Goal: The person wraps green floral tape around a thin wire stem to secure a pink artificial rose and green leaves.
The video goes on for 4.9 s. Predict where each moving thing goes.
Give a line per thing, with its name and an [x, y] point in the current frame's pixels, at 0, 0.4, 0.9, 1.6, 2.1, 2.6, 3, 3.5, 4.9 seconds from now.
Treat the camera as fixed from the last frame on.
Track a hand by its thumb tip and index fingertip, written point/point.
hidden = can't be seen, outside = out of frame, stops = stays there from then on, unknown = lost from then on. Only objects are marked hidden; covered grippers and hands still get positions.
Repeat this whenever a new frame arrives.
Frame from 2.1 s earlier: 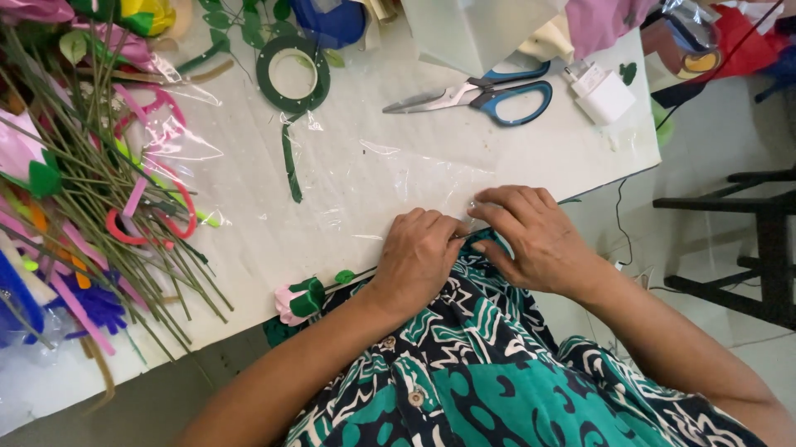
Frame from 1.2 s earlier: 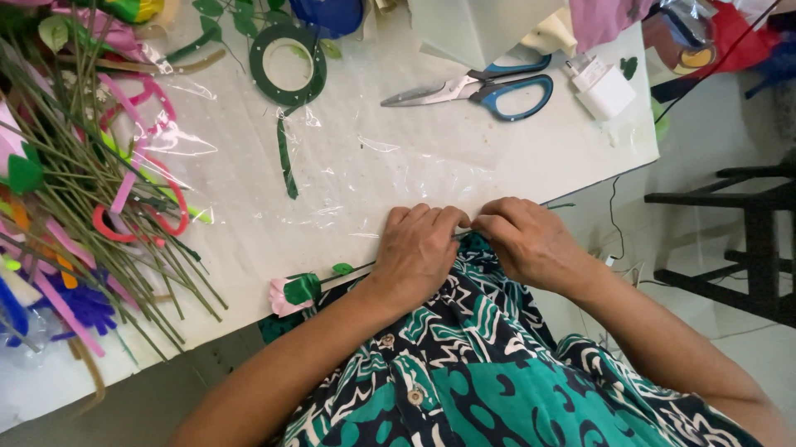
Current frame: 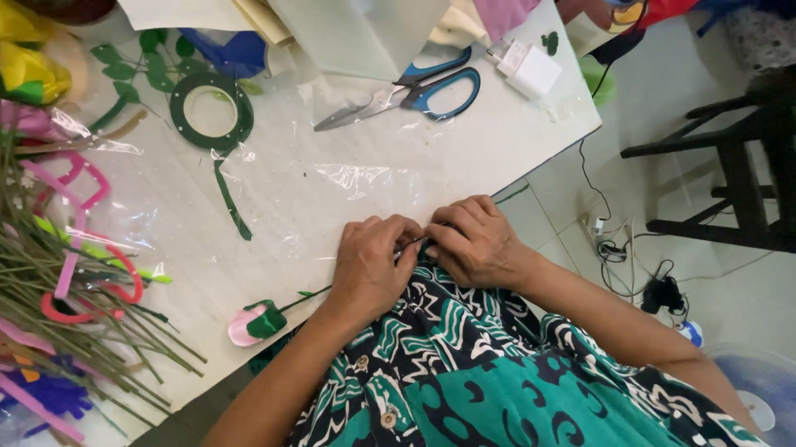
left hand: [415, 249]/[419, 236] [419, 251]/[418, 239] [411, 244]/[418, 232] [404, 243]/[413, 229] [413, 259]/[412, 237] [412, 250]/[408, 242] [414, 251]/[410, 241] [416, 251]/[412, 253] [400, 230]/[395, 218]
right hand: [430, 250]/[424, 233] [433, 246]/[426, 238] [441, 237]/[435, 226] [434, 248]/[431, 244] [425, 240]/[425, 240] [426, 240]/[423, 239] [429, 244]/[430, 242] [431, 244]/[431, 247] [432, 249]/[433, 249]

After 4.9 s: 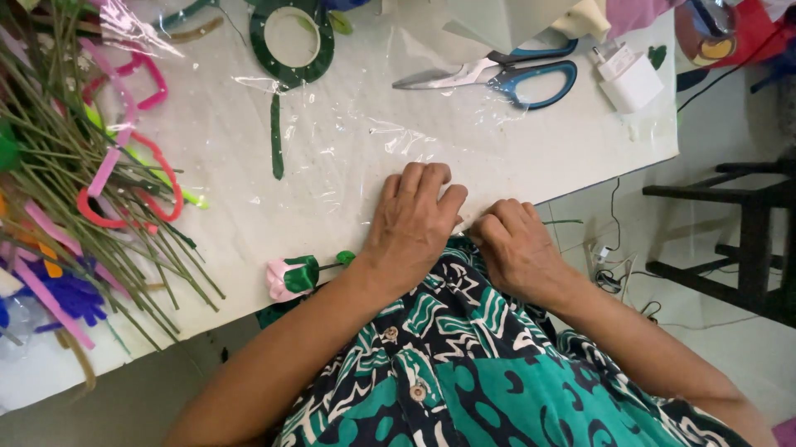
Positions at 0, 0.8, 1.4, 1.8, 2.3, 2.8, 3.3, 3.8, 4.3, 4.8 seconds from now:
pink artificial rose on wire stem: [345, 262] [347, 255] [345, 234] [345, 229] [344, 220] [346, 217] [348, 221] [347, 236] [346, 232] [345, 230]
left hand: [456, 211]/[456, 198] [461, 235]/[460, 232] [463, 232]/[462, 232] [458, 233]/[459, 231] [459, 229]/[460, 228] [462, 226]/[459, 230] [467, 229]/[460, 231] [463, 236]/[459, 235] [457, 230]/[457, 234] [455, 232]/[457, 233]
right hand: [476, 239]/[477, 238] [478, 239]/[479, 237] [478, 235]/[480, 231] [482, 232]/[482, 232] [482, 228]/[482, 231] [486, 226]/[483, 232] [486, 230]/[487, 233] [484, 238]/[488, 238] stops

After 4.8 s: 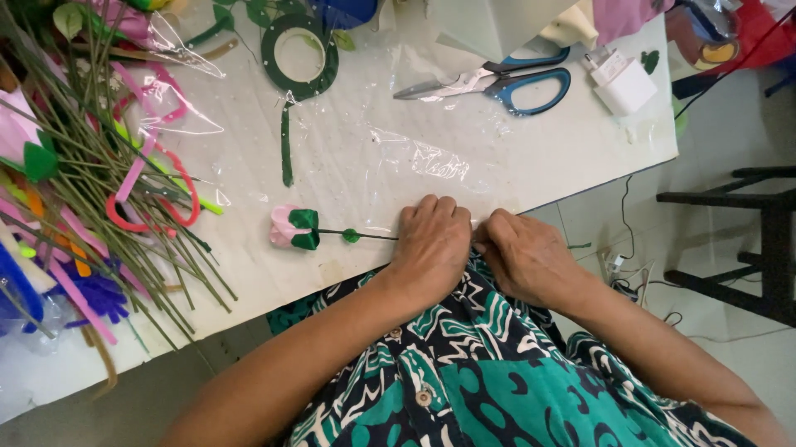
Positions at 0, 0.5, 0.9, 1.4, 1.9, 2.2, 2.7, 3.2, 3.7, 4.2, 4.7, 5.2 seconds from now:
pink artificial rose on wire stem: [351, 235] [351, 227] [353, 224] [356, 223] [353, 239] [348, 243] [346, 244] [336, 257] [336, 238] [320, 247] [312, 241] [318, 231]
clear cellophane sheet: [356, 151] [355, 150] [354, 151] [354, 151] [355, 160] [356, 162] [358, 162] [361, 161] [365, 165] [372, 164] [380, 160] [366, 167]
left hand: [457, 236]/[459, 236] [460, 239]/[458, 237] [466, 237]/[460, 240] [463, 238]/[458, 241] [472, 235]/[466, 240] [459, 234]/[458, 239] [462, 241]/[458, 254] [447, 247]/[447, 256] [456, 251]/[450, 266] [438, 258]/[429, 272] [433, 246]/[422, 262] [442, 219]/[437, 240]
right hand: [483, 245]/[483, 242] [483, 241]/[486, 244] [484, 238]/[485, 244] [485, 238]/[485, 247] [490, 236]/[489, 243] [485, 240]/[485, 246] [484, 244]/[483, 253] [478, 251]/[480, 250] [469, 211]/[447, 193] [461, 190]/[440, 146] [462, 191]/[443, 149] [486, 242]/[471, 232]

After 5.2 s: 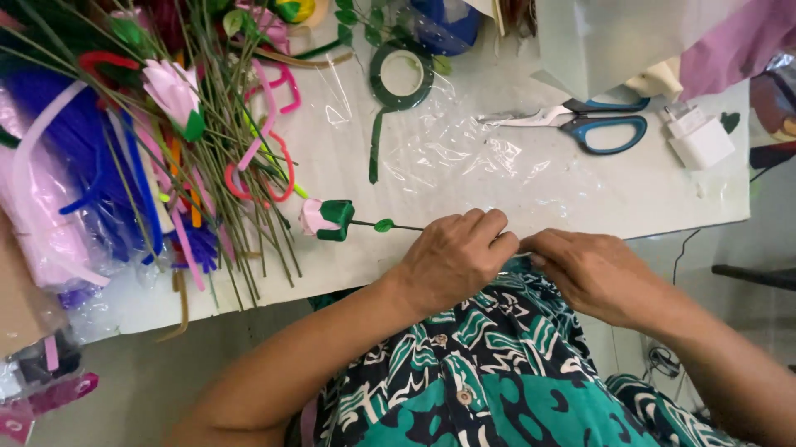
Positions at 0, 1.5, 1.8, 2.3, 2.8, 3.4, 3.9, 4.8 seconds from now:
pink artificial rose on wire stem: [384, 225] [414, 158] [417, 168] [418, 171] [423, 189] [404, 202] [386, 200] [396, 203]
clear cellophane sheet: [442, 174] [441, 191] [443, 194] [439, 196] [447, 197] [423, 192] [411, 192] [408, 197]
left hand: [502, 231]/[494, 249] [453, 262]/[464, 249] [449, 261]/[460, 244] [378, 204]/[359, 152] [346, 168]/[329, 133] [321, 175]/[322, 166] [307, 176]/[307, 167] [295, 178]/[283, 148]
right hand: [537, 263]/[523, 252] [531, 178]/[515, 176] [528, 172]/[513, 168] [528, 178]/[506, 165] [536, 187]/[513, 177] [512, 198]/[489, 187] [493, 188]/[466, 178] [495, 187]/[476, 172]

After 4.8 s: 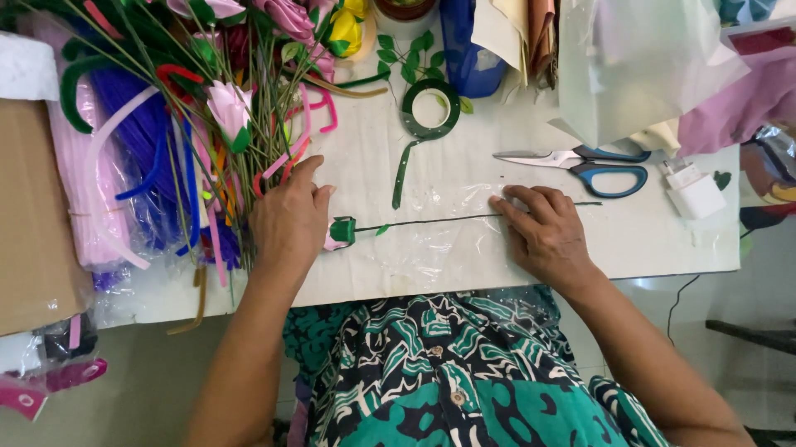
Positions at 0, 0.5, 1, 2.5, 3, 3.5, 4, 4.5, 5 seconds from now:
pink artificial rose on wire stem: [415, 222] [412, 218] [415, 212] [434, 222] [437, 235] [443, 239] [444, 242] [446, 239] [440, 243]
clear cellophane sheet: [429, 217] [430, 216] [434, 216] [462, 217] [467, 216] [482, 223] [483, 225] [478, 225] [472, 222]
left hand: [327, 189]/[320, 162] [329, 222]/[320, 201] [346, 234]/[331, 212] [396, 247]/[393, 221] [393, 242]/[399, 231] [390, 243]/[397, 233] [391, 247]/[399, 235] [399, 244]/[402, 232] [398, 249]/[399, 236]
right hand: [509, 216]/[493, 202] [511, 212]/[496, 197] [517, 218]/[503, 192] [577, 192]/[558, 201] [601, 195]/[583, 190] [639, 243]/[628, 244] [591, 237]/[600, 237] [584, 295]/[577, 240] [575, 255]/[583, 242]

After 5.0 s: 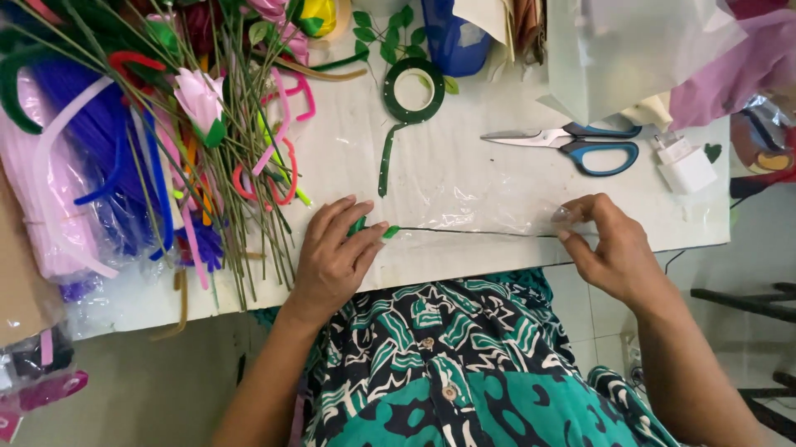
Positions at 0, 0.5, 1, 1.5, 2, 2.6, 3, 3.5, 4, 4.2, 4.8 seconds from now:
pink artificial rose on wire stem: [425, 230] [424, 227] [422, 228] [424, 226] [426, 229] [427, 234] [427, 238] [431, 240] [431, 240] [432, 241] [427, 247]
left hand: [382, 239]/[382, 225] [391, 250]/[390, 230] [351, 261]/[340, 205] [380, 260]/[366, 223] [376, 255]/[368, 228] [368, 246]/[366, 234] [369, 250]/[367, 241] [373, 254]/[371, 244] [377, 259]/[372, 228] [376, 256]/[371, 232] [365, 261]/[372, 237]
right hand: [564, 235]/[572, 221] [557, 245]/[549, 216] [559, 246]/[543, 225] [544, 241]/[545, 228] [549, 217]/[558, 196] [564, 217]/[566, 195] [571, 202]/[576, 193] [576, 201]/[586, 202] [579, 198]/[587, 199] [589, 197]/[592, 202] [580, 196]/[586, 169]

